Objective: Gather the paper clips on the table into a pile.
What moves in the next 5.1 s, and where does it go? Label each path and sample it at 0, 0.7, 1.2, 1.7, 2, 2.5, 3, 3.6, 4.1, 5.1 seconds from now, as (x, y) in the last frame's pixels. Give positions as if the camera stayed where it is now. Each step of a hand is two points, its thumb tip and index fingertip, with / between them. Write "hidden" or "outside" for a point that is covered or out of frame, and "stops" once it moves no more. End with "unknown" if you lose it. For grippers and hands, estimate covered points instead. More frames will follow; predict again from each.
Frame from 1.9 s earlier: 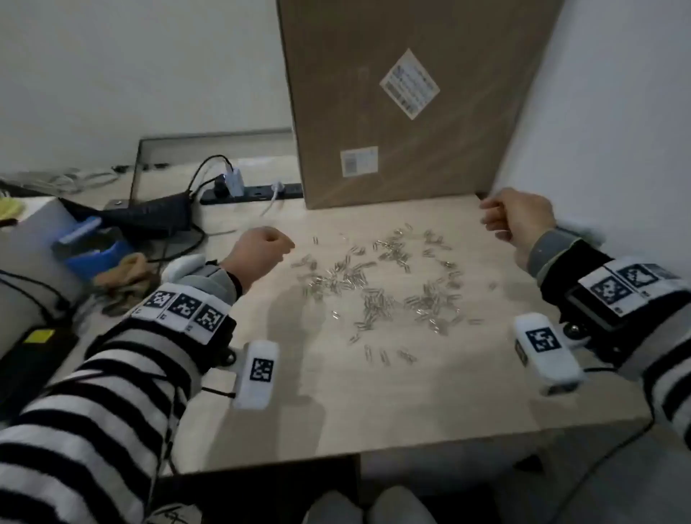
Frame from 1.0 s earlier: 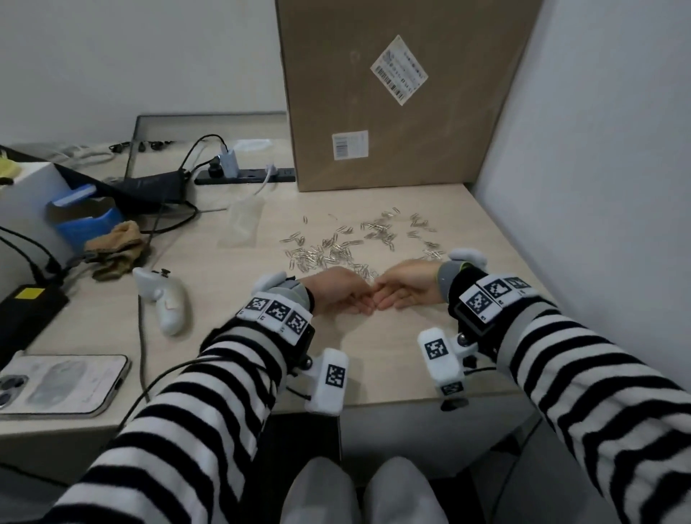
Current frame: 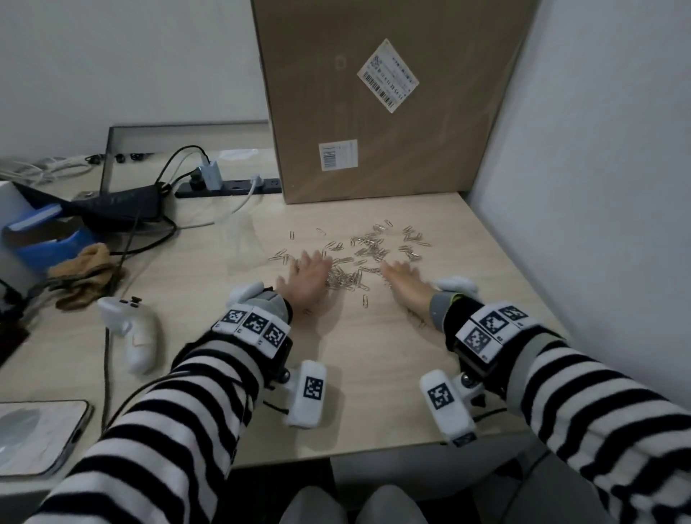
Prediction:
silver paper clips: (356, 265) (361, 275) (358, 276) (363, 275) (365, 275) (362, 277) (358, 281) (355, 283) (328, 284) (328, 284)
left hand: (330, 258)/(319, 250) (271, 232)/(266, 233) (345, 240)/(343, 253) (317, 222)/(312, 225) (358, 215)/(350, 240) (345, 231)/(348, 237) (292, 300)/(294, 314) (334, 310)/(339, 325) (305, 244)/(312, 245) (214, 258)/(218, 265)
right hand: (382, 264)/(394, 260) (426, 232)/(440, 232) (375, 247)/(372, 259) (390, 219)/(401, 217) (359, 228)/(364, 226) (378, 239)/(369, 244) (454, 301)/(458, 317) (401, 287)/(405, 310) (404, 238)/(397, 248) (285, 242)/(284, 254)

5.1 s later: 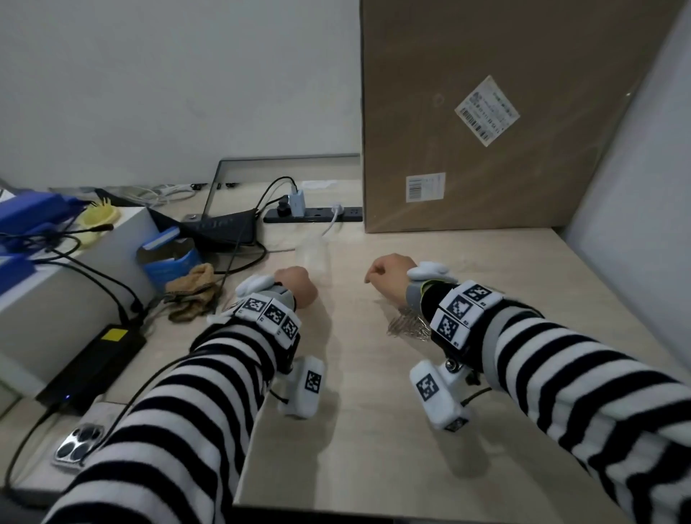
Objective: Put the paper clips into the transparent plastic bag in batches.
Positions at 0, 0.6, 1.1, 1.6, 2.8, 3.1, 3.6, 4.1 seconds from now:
silver paper clips: (409, 325) (409, 325) (441, 326) (434, 321) (462, 336) stops
transparent plastic bag: (312, 260) (397, 271) hidden hidden (429, 286) (432, 284) (418, 251) (369, 258)
left hand: (303, 284)/(304, 290) (383, 271)/(387, 264) (378, 286)/(378, 292) (386, 294)/(387, 304) (432, 281)/(445, 293) (436, 271)/(445, 279) (417, 235)/(419, 241) (366, 217)/(370, 222)
right hand: (373, 273)/(370, 285) (406, 276)/(414, 283) (459, 331)/(475, 292) (460, 311)/(450, 308) (453, 273)/(453, 272) (448, 261)/(444, 264) (457, 233)/(458, 243) (491, 288)/(492, 300)

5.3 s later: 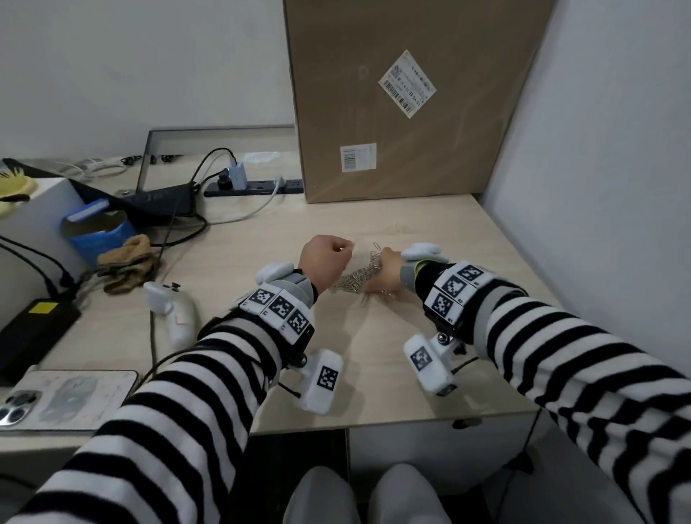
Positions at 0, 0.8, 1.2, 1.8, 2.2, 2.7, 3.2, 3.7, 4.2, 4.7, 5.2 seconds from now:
transparent plastic bag: (352, 263) (349, 259) (344, 262) (350, 265) (351, 245) (309, 224) (320, 247) (320, 253) (313, 249) (315, 259) (327, 259)
left hand: (347, 247)/(356, 249) (348, 237)/(354, 243) (353, 217)/(355, 227) (347, 230)/(352, 233) (343, 204)/(352, 209) (295, 185)/(304, 194) (313, 244)/(320, 250) (317, 251)/(316, 256) (305, 244)/(306, 250) (308, 251)/(310, 258) (328, 247)/(326, 245)
right hand: (364, 287)/(383, 264) (392, 230)/(389, 228) (370, 188)/(368, 186) (373, 224)/(364, 226) (373, 211)/(379, 222) (405, 228)/(399, 230) (372, 277)/(372, 260) (368, 254)/(369, 246) (340, 265)/(342, 253) (358, 273)/(360, 258) (378, 276)/(378, 271)

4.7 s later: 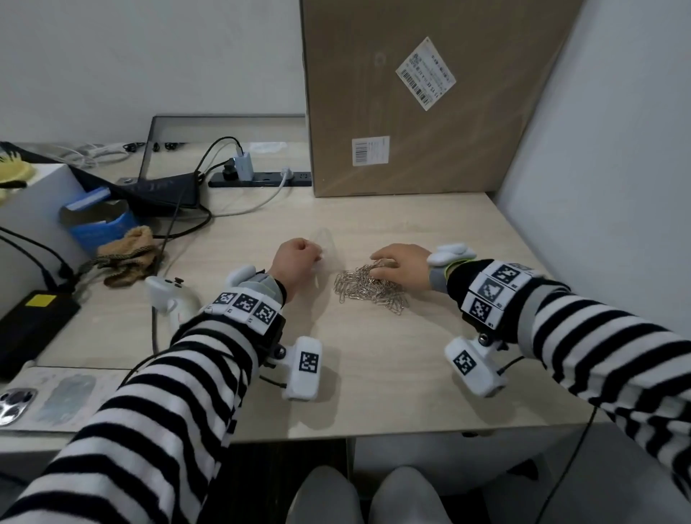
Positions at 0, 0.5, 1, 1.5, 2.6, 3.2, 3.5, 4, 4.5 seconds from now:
silver paper clips: (368, 286) (374, 287) (384, 290) (384, 290) (359, 288) (383, 288) (391, 294) (399, 296) (399, 296)
transparent plastic bag: (325, 257) (338, 257) (361, 268) (365, 275) (356, 260) (356, 269) (359, 275) (374, 273) (369, 274)
left hand: (318, 248)/(320, 256) (339, 245)/(338, 243) (358, 241)/(366, 250) (369, 245)/(374, 250) (349, 231)/(352, 236) (348, 236)/(355, 240) (353, 245)/(358, 249) (378, 241)/(385, 248) (367, 235)/(372, 237)
right hand: (369, 273)/(371, 257) (390, 276)/(390, 271) (385, 234)/(386, 232) (378, 243)/(382, 241) (364, 302)/(365, 272) (390, 264)/(385, 247) (399, 256)/(398, 253) (379, 225)/(382, 218) (385, 225)/(387, 216)

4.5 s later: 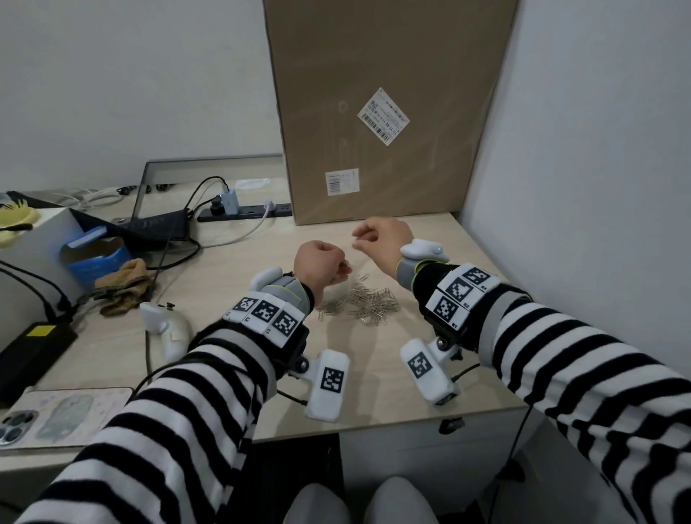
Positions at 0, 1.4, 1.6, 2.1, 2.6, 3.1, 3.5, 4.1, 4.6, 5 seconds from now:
silver paper clips: (367, 304) (348, 286) (334, 288) (374, 318) (383, 310) (377, 307) (371, 306) (381, 306) (375, 304) (375, 304)
transparent plastic bag: (341, 286) (300, 283) (297, 279) (297, 274) (301, 272) (310, 282) (290, 287) (349, 298) (357, 294) (355, 295)
left hand: (338, 253)/(341, 254) (295, 280)/(288, 286) (290, 279)/(285, 281) (301, 276)/(297, 277) (310, 277)/(305, 278) (324, 287)/(321, 287) (330, 283)/(334, 286) (340, 267)/(344, 271) (353, 262)/(356, 262) (355, 260)/(356, 263)
right hand: (353, 243)/(354, 236) (338, 324)/(344, 290) (335, 312)/(341, 279) (354, 300)/(364, 274) (362, 285)/(367, 282) (374, 297)/(388, 302) (376, 313)/(382, 292) (387, 278)/(389, 282) (375, 248)/(376, 250) (359, 250)/(363, 256)

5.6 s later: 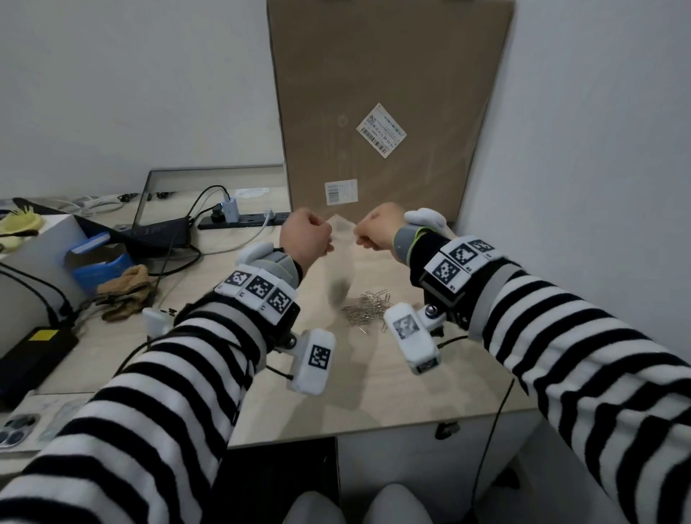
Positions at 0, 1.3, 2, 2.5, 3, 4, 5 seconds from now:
transparent plastic bag: (340, 261) (302, 295) (304, 291) (305, 292) (337, 291) (341, 293) (308, 293)
left hand: (321, 230)/(326, 229) (308, 304)/(311, 307) (316, 297)/(321, 302) (321, 296)/(323, 300) (332, 262)/(337, 274) (346, 258)/(348, 263) (302, 303)/(312, 315)
right hand: (357, 234)/(355, 244) (386, 302)/(396, 348) (362, 320)/(369, 292) (369, 299)/(370, 296) (380, 258)/(384, 257) (353, 253)/(350, 260) (332, 334)/(334, 302)

